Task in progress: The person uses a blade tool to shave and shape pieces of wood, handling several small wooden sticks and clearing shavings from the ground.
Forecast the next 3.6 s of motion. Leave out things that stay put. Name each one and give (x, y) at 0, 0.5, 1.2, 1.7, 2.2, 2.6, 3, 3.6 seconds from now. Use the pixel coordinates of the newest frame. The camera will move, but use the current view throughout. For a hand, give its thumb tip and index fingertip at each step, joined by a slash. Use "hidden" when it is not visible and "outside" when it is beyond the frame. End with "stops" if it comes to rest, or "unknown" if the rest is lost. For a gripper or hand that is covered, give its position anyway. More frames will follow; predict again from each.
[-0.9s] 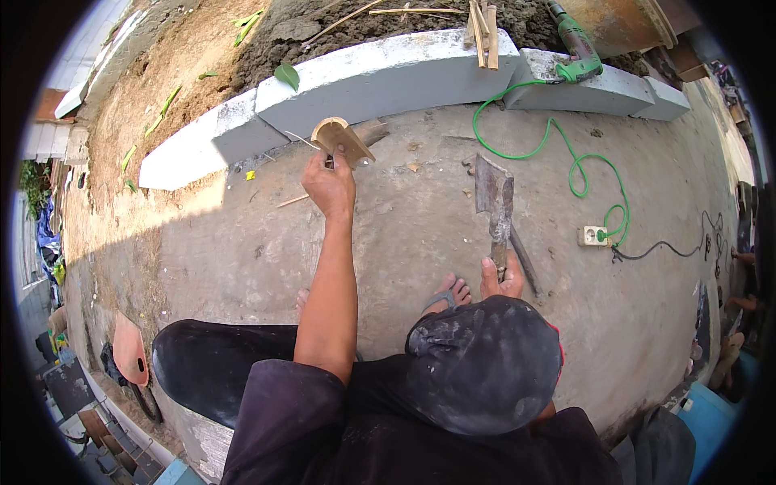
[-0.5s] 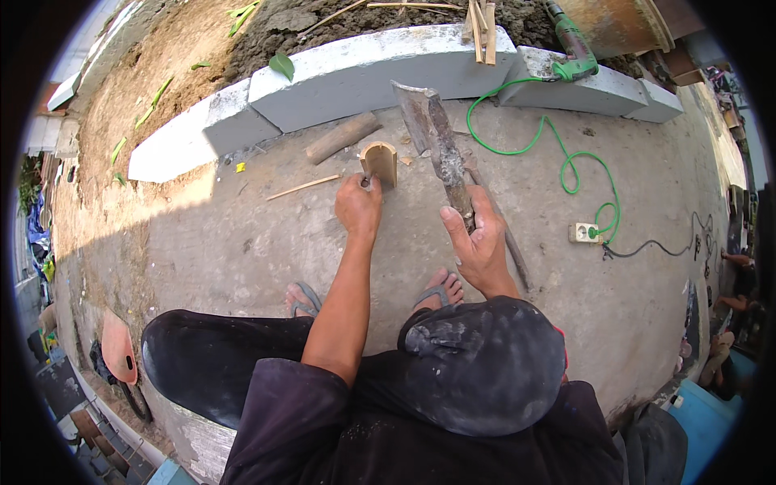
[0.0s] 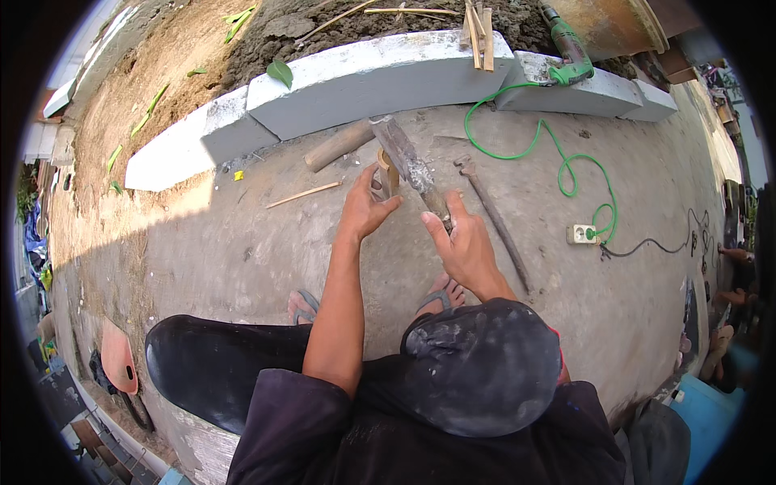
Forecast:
worn metal hatchet: (410, 166) (410, 184) (427, 167) (477, 121) (431, 156) (429, 159) (461, 128) (422, 193)
curved split bamboo piece: (387, 175) (388, 186) (403, 181) (401, 182) (401, 183) (401, 179) stops
left hand: (392, 193)/(376, 182) (381, 166)/(383, 182) (392, 177)/(395, 189) (393, 180)/(392, 191) stops
right hand: (427, 215)/(442, 200) (428, 233)/(442, 218) (449, 214)/(462, 200) (469, 217)/(478, 193) (450, 211)/(462, 203) (448, 213)/(465, 199) (457, 218)/(470, 196) (443, 222)/(454, 224)

